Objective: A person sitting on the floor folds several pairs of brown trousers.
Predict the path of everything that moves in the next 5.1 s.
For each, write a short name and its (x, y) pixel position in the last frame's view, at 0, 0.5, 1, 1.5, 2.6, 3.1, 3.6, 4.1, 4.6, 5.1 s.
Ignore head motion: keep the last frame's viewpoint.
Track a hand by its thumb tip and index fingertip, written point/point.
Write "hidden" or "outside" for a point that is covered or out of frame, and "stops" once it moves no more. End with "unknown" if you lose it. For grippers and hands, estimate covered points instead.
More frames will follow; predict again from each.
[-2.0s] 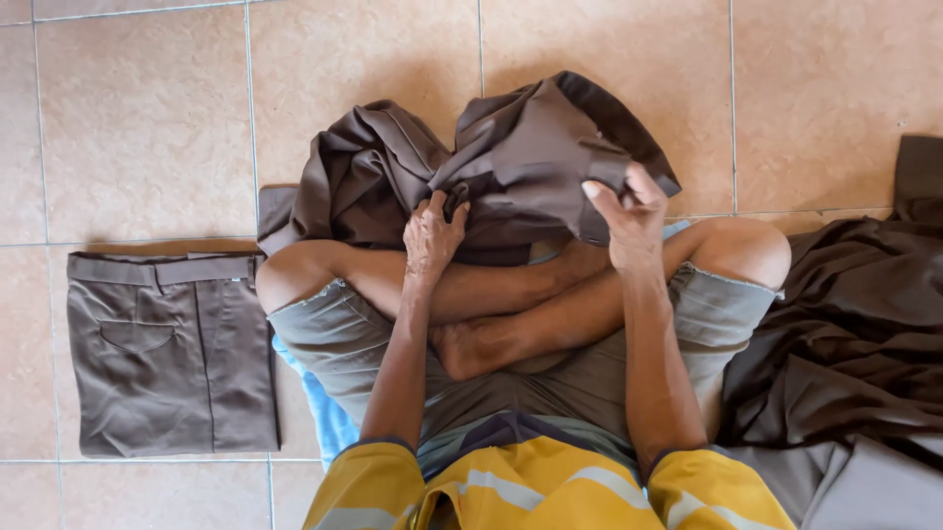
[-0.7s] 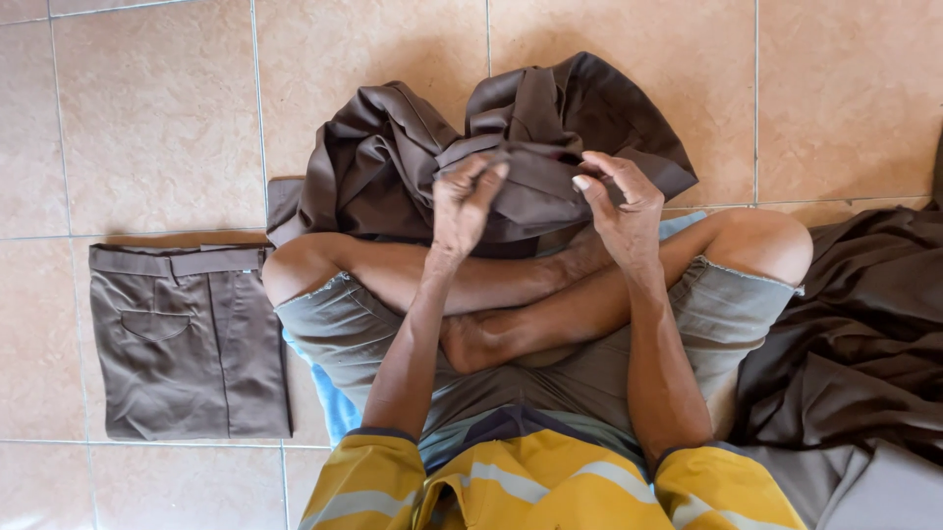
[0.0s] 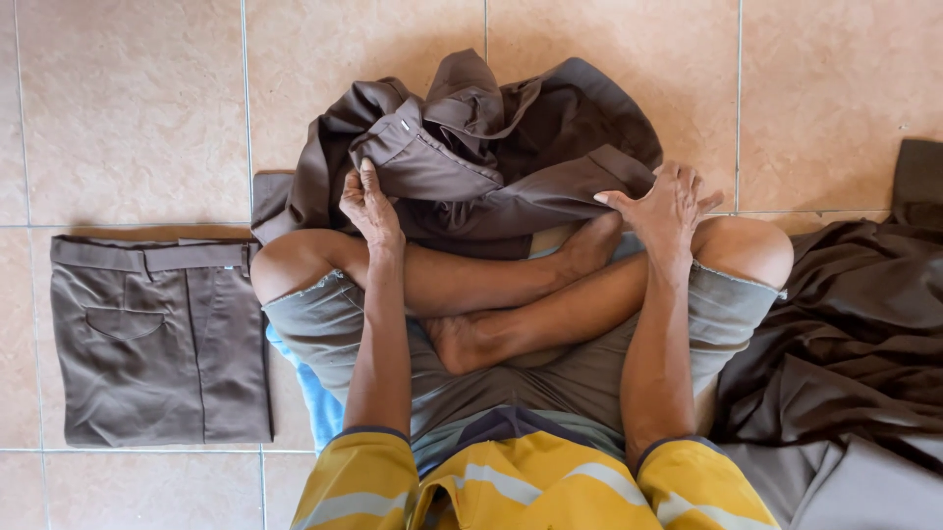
brown trousers: (464, 155) (471, 139) (485, 121) (450, 129) (431, 152) (395, 152) (407, 148) (497, 110) (473, 97) (494, 103)
left hand: (361, 163)/(373, 166) (579, 128)/(581, 107) (482, 92)/(473, 69) (466, 140)/(465, 147) (553, 143)/(558, 113) (492, 110)/(480, 94) (490, 71)/(476, 72) (361, 53)/(371, 60) (204, 115)/(208, 126) (228, 173)/(227, 185)
right hand: (597, 197)/(650, 175) (619, 160)/(641, 188) (628, 110)/(622, 140) (604, 134)/(619, 134) (568, 145)/(562, 125) (548, 158)/(550, 132) (447, 213)/(441, 183) (449, 202)/(444, 156) (640, 136)/(645, 132) (647, 139)/(662, 138)

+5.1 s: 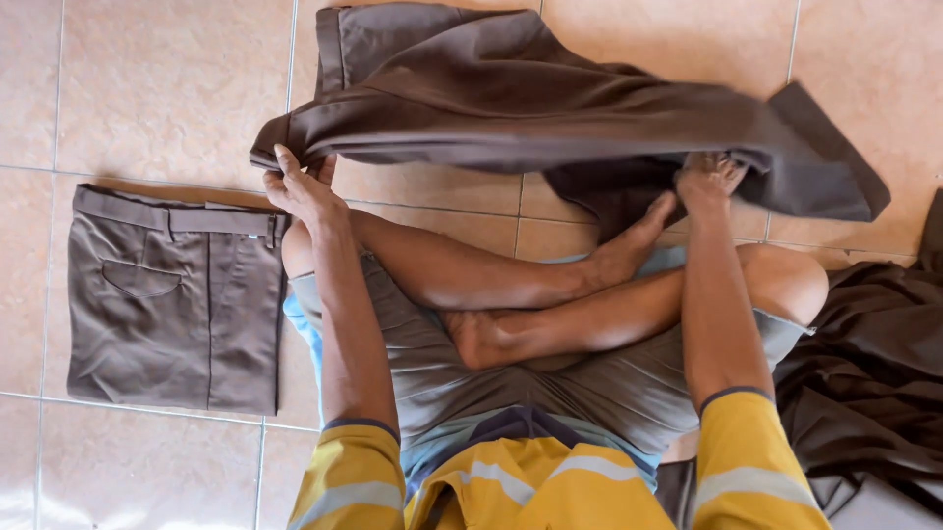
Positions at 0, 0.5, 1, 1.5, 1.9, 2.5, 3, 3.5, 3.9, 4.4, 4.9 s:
brown trousers: (545, 110) (551, 125) (557, 125) (555, 122) (549, 122) (569, 124) (531, 83) (478, 129) (480, 125) (476, 141) (491, 102)
left hand: (275, 146)/(269, 158) (273, 148)/(271, 161) (277, 142)/(286, 150) (275, 144)/(285, 152) (282, 147)/(292, 151) (582, 170)/(534, 110) (428, 73)/(443, 13) (281, 107)/(290, 83) (278, 141)/(285, 119) (290, 121)/(298, 105) (271, 155)/(279, 138)
right hand: (685, 164)/(700, 165) (680, 171)/(679, 165) (653, 146)/(654, 124) (663, 128)/(672, 132) (684, 157)/(675, 156) (657, 132)/(656, 133) (647, 131)/(654, 116) (644, 161)/(636, 151) (625, 163)/(627, 138) (775, 113)/(761, 87) (733, 178)/(708, 145)

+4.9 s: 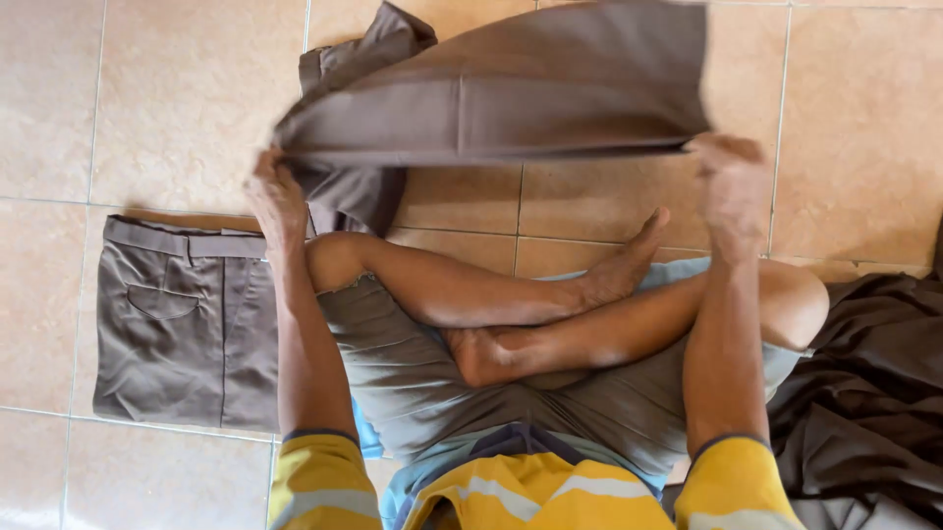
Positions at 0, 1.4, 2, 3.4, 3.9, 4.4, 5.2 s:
brown trousers: (479, 110) (482, 127) (469, 131) (480, 139) (481, 132) (426, 134) (505, 139)
left hand: (273, 170)/(280, 154) (464, 196)/(444, 153) (466, 198)/(454, 154) (519, 213)/(514, 192) (503, 215)/(509, 178) (498, 217)/(495, 221) (522, 236)/(523, 194)
right hand: (721, 175)/(695, 144) (681, 174)/(693, 168) (670, 141)/(674, 135) (688, 154)/(732, 145) (680, 134)/(683, 119) (571, 135)/(577, 128) (667, 174)/(698, 157)

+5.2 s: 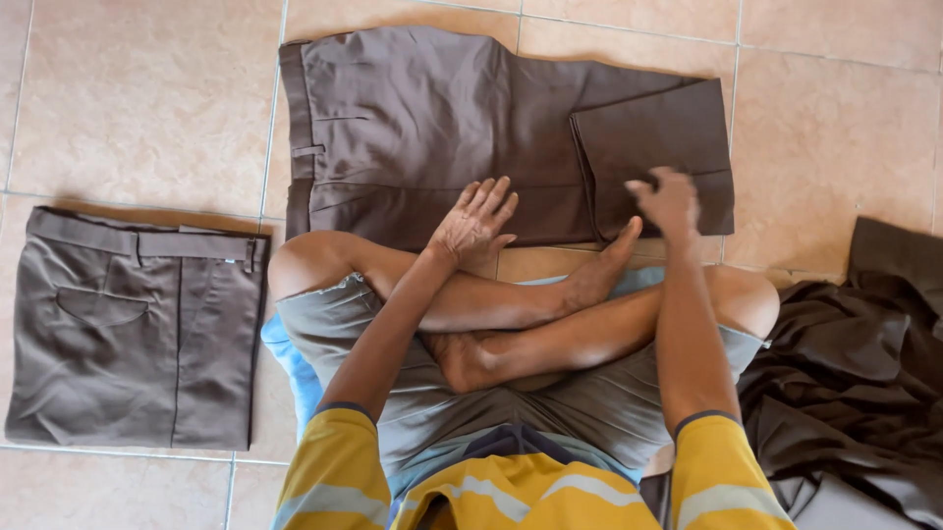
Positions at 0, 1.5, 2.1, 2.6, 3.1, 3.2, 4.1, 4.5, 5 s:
brown trousers: (494, 144) (478, 136) (475, 138) (471, 140) (481, 145) (479, 146) (479, 162) (435, 156) (423, 150)
left hand: (511, 237)/(514, 197) (488, 227)/(493, 184) (517, 173)/(489, 173) (486, 187)/(481, 191) (507, 193)/(493, 185) (503, 196)/(494, 185) (506, 231)/(512, 215) (514, 217)/(516, 210) (500, 209)/(505, 195)
right hand: (639, 186)/(665, 172) (662, 174)/(700, 173) (681, 161)/(674, 185) (654, 175)/(672, 182) (670, 182)/(687, 192) (669, 183)/(684, 189) (686, 174)/(688, 170) (571, 117)/(585, 109) (507, 170)/(520, 157)

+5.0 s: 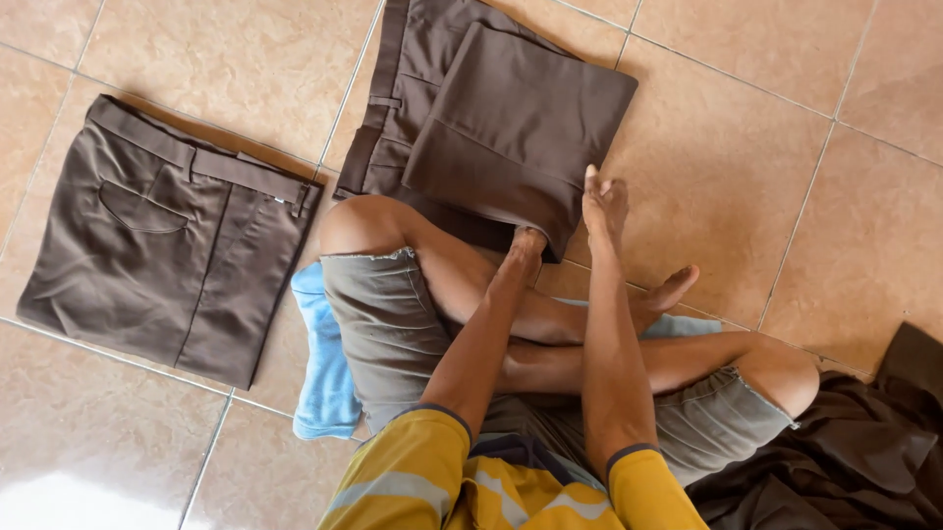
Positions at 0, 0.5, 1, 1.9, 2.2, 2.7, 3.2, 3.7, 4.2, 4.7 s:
brown trousers: (489, 130) (537, 143) (522, 146) (527, 141) (521, 136) (495, 89) (579, 89) (565, 137) (545, 135) (535, 132)
left hand: (547, 208)/(554, 195) (513, 172)/(497, 168) (426, 149)/(420, 151) (416, 140)/(405, 148) (438, 146)/(411, 144) (448, 17)/outside (610, 156)/(628, 141) (518, 215)/(506, 174) (540, 227)/(507, 184) (548, 222)/(504, 183)
right hand: (571, 172)/(587, 161) (643, 184)/(649, 196) (631, 190)/(626, 202) (612, 186)/(623, 204) (606, 187)/(619, 202) (618, 187)/(618, 207) (655, 186)/(615, 201) (612, 191)/(628, 190) (597, 201)/(623, 195) (579, 212)/(590, 219)

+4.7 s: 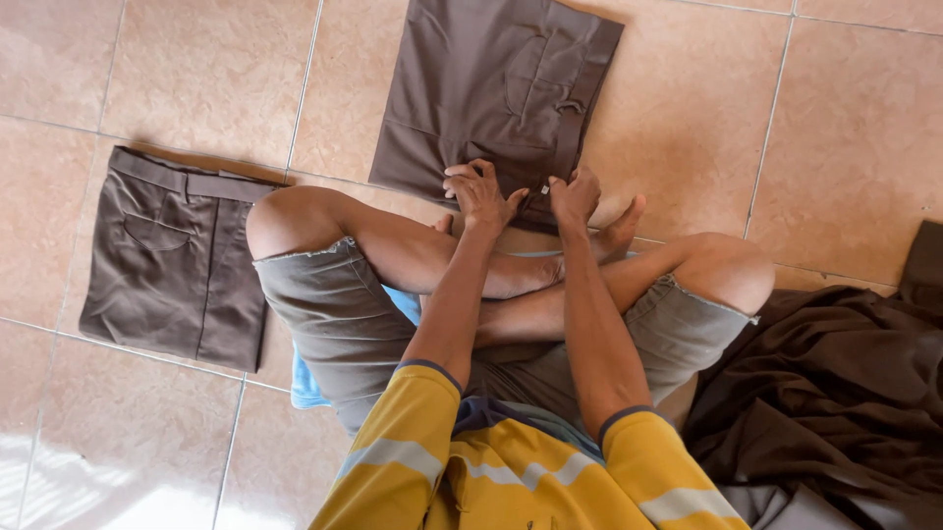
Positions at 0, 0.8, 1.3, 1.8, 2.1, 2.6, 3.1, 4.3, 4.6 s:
brown trousers: (494, 106) (512, 110) (529, 106) stops
left hand: (521, 194)/(469, 163) (426, 175)/(400, 165) (481, 165)/(444, 120) (463, 79)/(423, 47) (456, 73)/(413, 42) (512, 178)/(477, 116) (506, 178)/(463, 123) (504, 169)/(466, 111) (492, 155)/(466, 106)
right hand: (554, 179)/(568, 184) (585, 175)/(605, 173) (524, 182)/(563, 150) (523, 170)/(562, 139) (523, 173)/(564, 140) (539, 157)/(569, 135) (631, 147)/(644, 145) (642, 157)/(647, 142) (599, 143)/(636, 122)

